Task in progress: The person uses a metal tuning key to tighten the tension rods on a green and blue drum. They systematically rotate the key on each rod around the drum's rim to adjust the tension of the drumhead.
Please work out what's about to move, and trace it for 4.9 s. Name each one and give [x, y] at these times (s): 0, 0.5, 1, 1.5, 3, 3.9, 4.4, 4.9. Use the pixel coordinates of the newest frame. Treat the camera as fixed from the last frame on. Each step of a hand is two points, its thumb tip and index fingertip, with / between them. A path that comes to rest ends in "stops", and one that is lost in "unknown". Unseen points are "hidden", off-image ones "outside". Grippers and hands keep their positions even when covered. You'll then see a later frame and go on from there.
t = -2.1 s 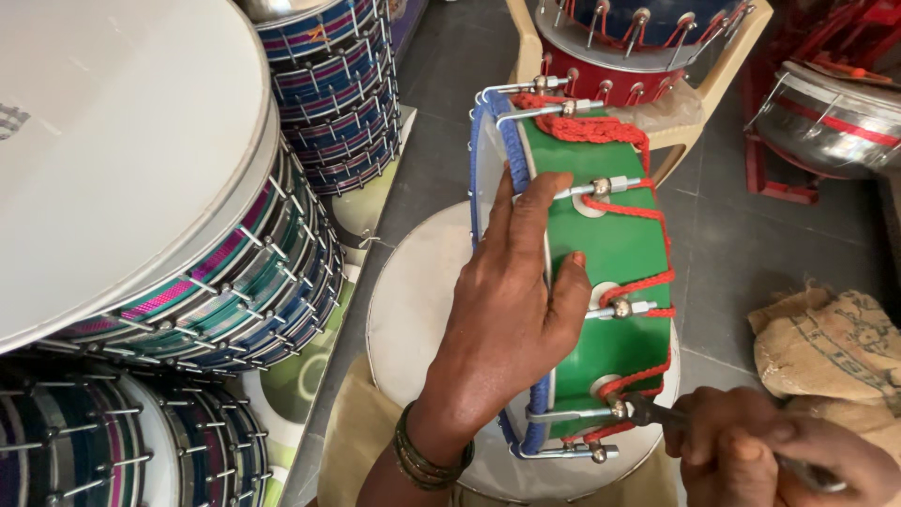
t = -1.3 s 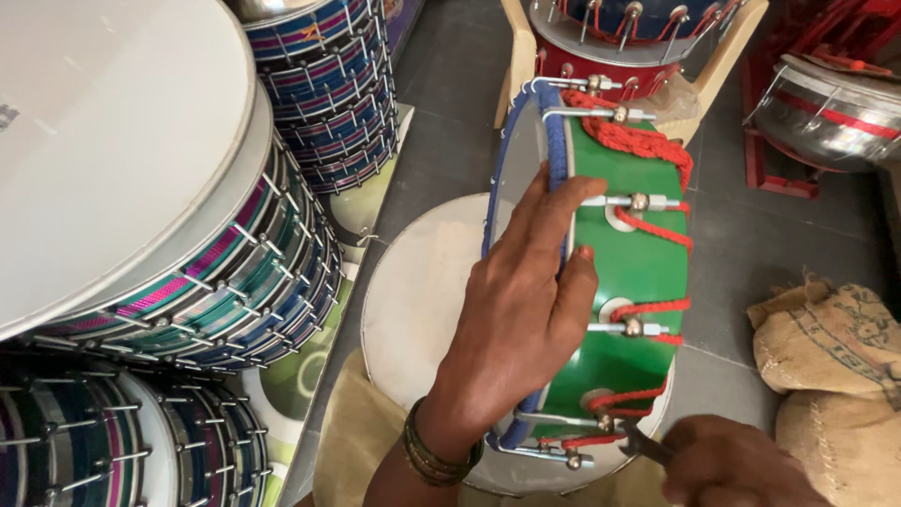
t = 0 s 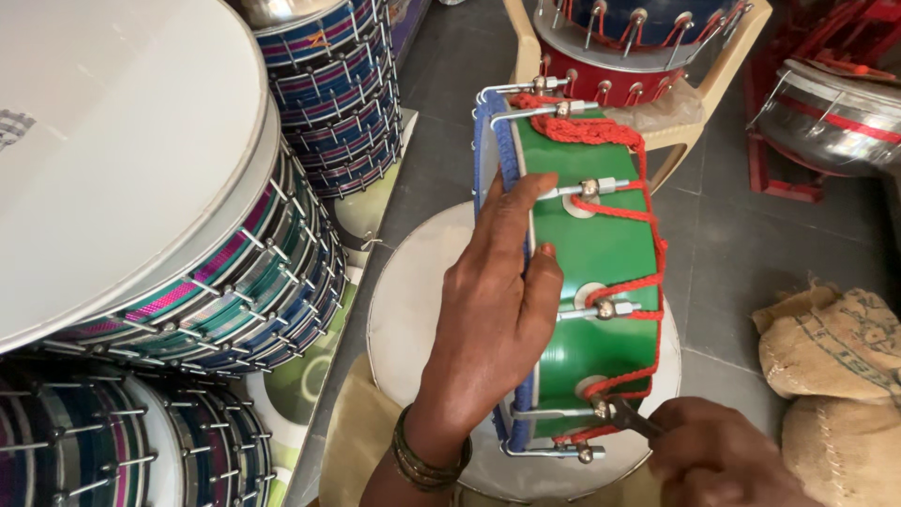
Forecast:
green drum with blue rim and red rope: [574, 268] [580, 272] [589, 285] [595, 295] [587, 303] [569, 303] [572, 301] [581, 300]
metal open-ended wrench: [652, 431] [695, 428] [699, 457] [679, 476] [702, 482] [712, 370] [690, 423] [678, 455]
left hand: [544, 249]/[541, 175] [550, 272]/[548, 191] [561, 323]/[566, 245] [587, 336]/[607, 264] [578, 357]/[583, 283] [559, 351]/[532, 243] [560, 349]/[538, 247] [568, 355]/[546, 250]
right hand: [682, 466]/[697, 488] [703, 431]/[721, 404] outside/[707, 490] [688, 464]/[688, 466] outside/[725, 489] [729, 383]/[722, 413] [700, 409]/[701, 415] [692, 477]/[700, 454]

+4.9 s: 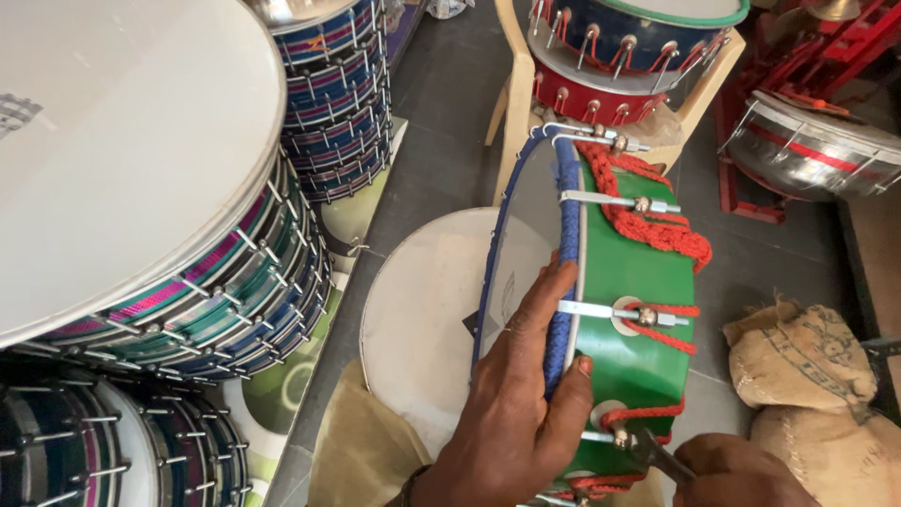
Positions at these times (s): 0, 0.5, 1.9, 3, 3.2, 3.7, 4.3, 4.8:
green drum with blue rim and red rope: [591, 317] [590, 322] [589, 332] [591, 332] [590, 331] [593, 347] [583, 358] [586, 350]
metal open-ended wrench: [676, 469] [708, 462] [686, 464] [760, 451] [692, 459] [792, 450] [755, 361] [758, 424]
left hand: [578, 370]/[558, 267] [578, 372]/[556, 270] [579, 376]/[553, 269] [568, 367]/[542, 266] [571, 364]/[552, 267] [565, 404]/[569, 323] [568, 438]/[529, 327] [568, 433]/[523, 325]
right hand: [690, 491]/[697, 468] [720, 501]/[714, 473] [715, 488]/[717, 495] [779, 407]/[796, 347] [723, 440]/[755, 387] outside/[829, 486] [782, 338]/[805, 302] [786, 412]/[801, 391]

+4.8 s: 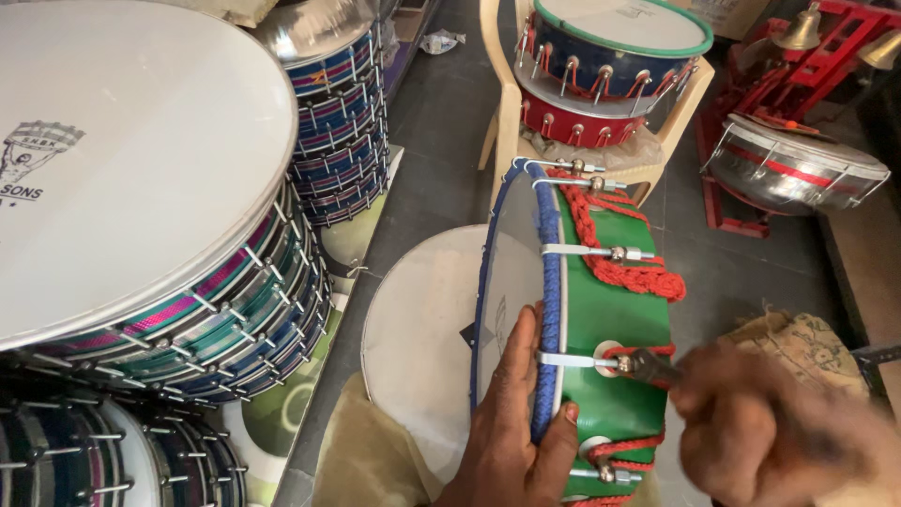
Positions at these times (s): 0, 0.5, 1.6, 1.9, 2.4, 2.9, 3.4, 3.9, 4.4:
green drum with blue rim and red rope: [574, 338] [580, 340] [578, 345] [581, 344] [586, 345] [589, 347] [591, 346] [592, 347] [587, 336]
metal open-ended wrench: [725, 394] [731, 417] [693, 338] [727, 405] [762, 413] [743, 331] [737, 361] [749, 346] hidden
left hand: [561, 413]/[518, 317] [558, 415]/[515, 319] [564, 417]/[520, 323] [566, 419]/[523, 326] [574, 419]/[535, 327] [578, 422]/[540, 327] [575, 419]/[539, 323] [563, 414]/[526, 315] [562, 416]/[531, 309]
right hand: [748, 382]/[759, 363] [759, 389]/[781, 360] [759, 279]/[771, 240] [779, 388]/[772, 378] [790, 372]/[821, 331] [760, 295]/[779, 247] [742, 346]/[758, 306] [796, 304]/[775, 283] [662, 323]/[627, 303]

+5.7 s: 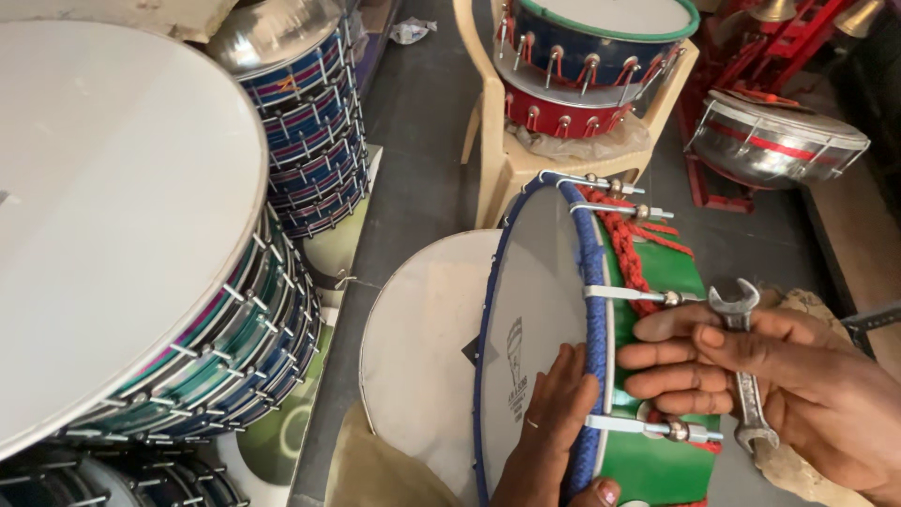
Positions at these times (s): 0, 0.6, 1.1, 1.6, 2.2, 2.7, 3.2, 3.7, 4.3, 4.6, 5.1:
green drum with blue rim and red rope: [594, 352] [601, 366] [605, 376] [614, 372] [614, 379] [588, 387] [571, 313] [578, 338] [580, 370] [570, 373] [566, 364]
metal open-ended wrench: [745, 366] outside outside [740, 506] [718, 343] [690, 391] [670, 464] [632, 439] [790, 401] [788, 383] [720, 408]
left hand: [615, 472]/[586, 376] [612, 475]/[592, 374] [611, 482]/[585, 384] [614, 474]/[593, 375] [613, 475]/[585, 373] outside/[549, 394] [549, 383]/[554, 356] [479, 474]/[446, 357] [570, 294]/[555, 232] [559, 298]/[550, 233] [560, 304]/[551, 234]
right hand: [712, 322]/[659, 331] [776, 416]/[716, 411] [715, 464]/[641, 457] [721, 472]/[663, 467] [655, 320]/[642, 269] [632, 362]/[617, 327] [604, 395]/[599, 367] [582, 386]/[576, 355] [756, 352]/[729, 302] [828, 316]/[807, 294] [800, 455]/[804, 418]

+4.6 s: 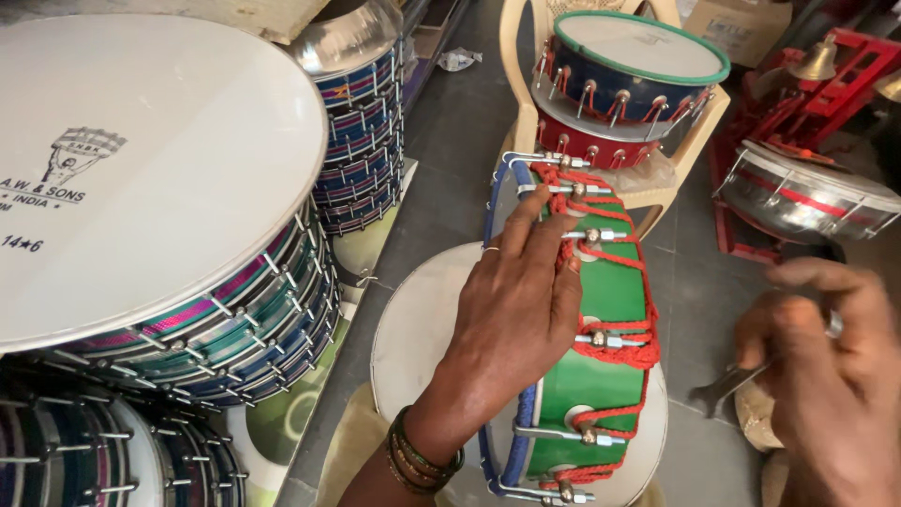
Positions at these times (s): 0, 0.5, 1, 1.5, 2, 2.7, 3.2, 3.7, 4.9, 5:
metal open-ended wrench: [760, 366] [701, 389] [691, 323] [688, 354] [660, 376] [707, 383] [692, 396] [656, 289] [682, 379] [680, 373]
left hand: [568, 268]/[566, 215] [568, 273]/[567, 216] [565, 279]/[567, 217] [568, 279]/[563, 219] [566, 275]/[561, 215] [565, 277]/[560, 218] [559, 280]/[555, 216] stops
right hand: [796, 307]/[784, 293] [766, 431]/[773, 399] [726, 293]/[742, 276] [708, 338]/[738, 328] [621, 374]/[614, 326] [626, 362]/[635, 326] [727, 411]/[735, 385] [658, 225]/[658, 204] [687, 372]/[708, 349] [681, 351]/[706, 331]

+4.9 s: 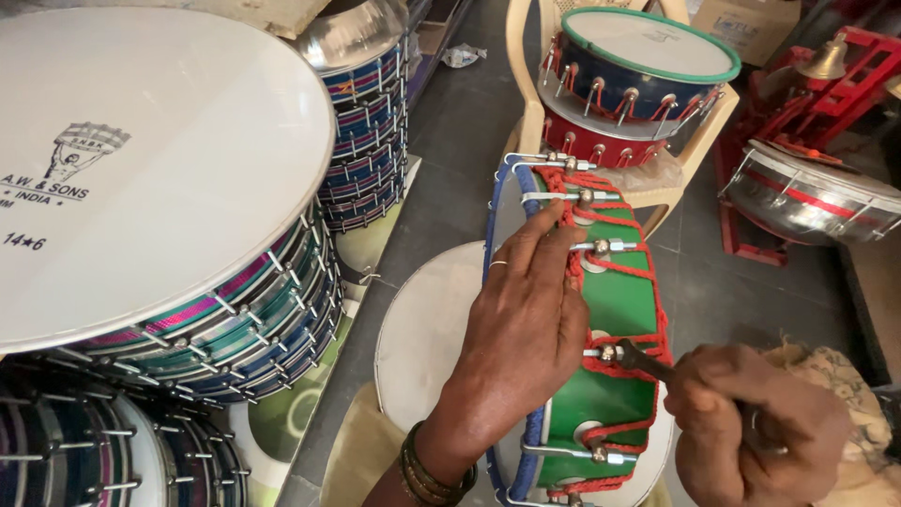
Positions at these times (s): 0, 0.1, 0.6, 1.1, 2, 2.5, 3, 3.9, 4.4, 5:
metal open-ended wrench: [697, 387] [694, 380] [691, 341] [641, 305] [658, 297] [674, 403] [679, 387] [685, 370] [734, 354] [678, 316]
left hand: [568, 293]/[567, 230] [569, 291]/[568, 228] [566, 291]/[569, 229] [564, 311]/[568, 240] [559, 307]/[564, 238] [559, 299]/[566, 232] [567, 290]/[570, 227] [560, 300]/[567, 238] stops
right hand: [702, 380]/[723, 356] [695, 359]/[721, 337] [703, 321]/[717, 284] [626, 259]/[622, 229] [662, 245]/[654, 231] [667, 418]/[697, 432] [676, 379]/[721, 396] [718, 363]/[745, 345] [823, 313]/[824, 309] [690, 268]/[697, 245]

